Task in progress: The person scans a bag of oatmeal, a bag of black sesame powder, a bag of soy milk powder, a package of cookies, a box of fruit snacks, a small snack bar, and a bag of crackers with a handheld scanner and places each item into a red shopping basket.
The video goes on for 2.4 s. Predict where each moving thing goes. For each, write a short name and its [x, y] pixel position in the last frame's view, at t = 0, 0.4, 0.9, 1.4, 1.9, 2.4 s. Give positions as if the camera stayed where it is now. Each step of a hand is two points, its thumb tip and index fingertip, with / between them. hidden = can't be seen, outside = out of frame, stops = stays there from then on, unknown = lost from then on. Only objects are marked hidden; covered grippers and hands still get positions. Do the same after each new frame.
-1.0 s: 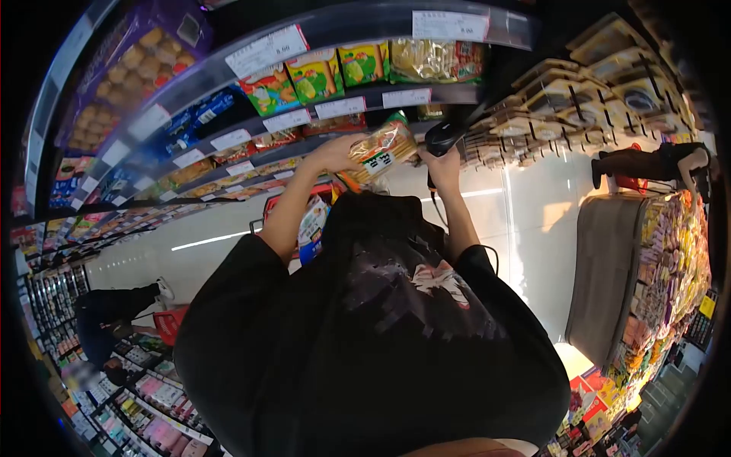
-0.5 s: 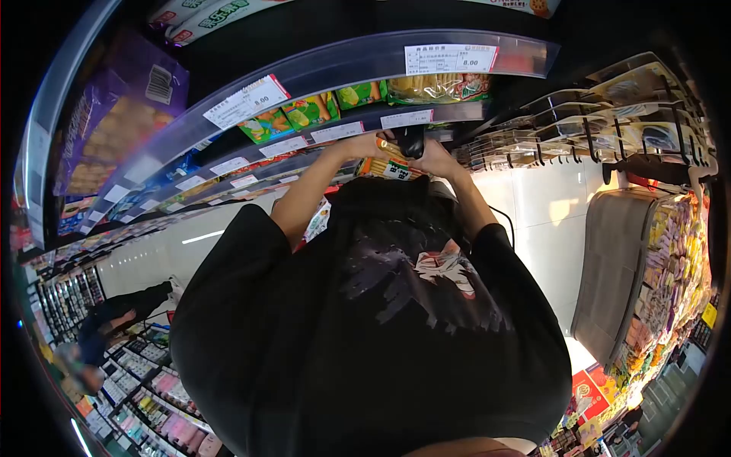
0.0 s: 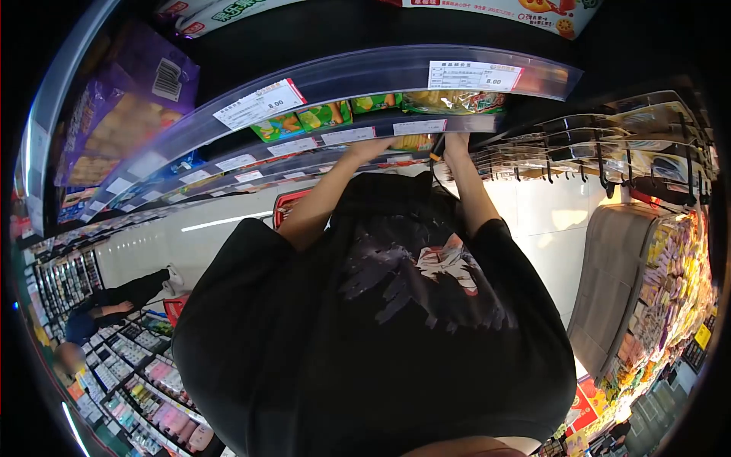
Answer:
green and orange bag of crackers: [411, 142] [412, 135] [413, 127] [414, 119] stops
black handheld barcode scanner: [437, 145] [430, 142] [421, 138] [410, 248] [390, 294] [332, 264]
left hand: [395, 129]/[392, 121] [397, 114]/[395, 104] [403, 139]/[389, 122] [355, 256]/[351, 254] [310, 289]/[310, 286] [264, 291]/[266, 291]
right hand: [441, 118]/[447, 110] [422, 117]/[433, 105] [414, 147]/[429, 134] [398, 260]/[409, 253] [378, 303]/[386, 298] [324, 276]/[333, 270]

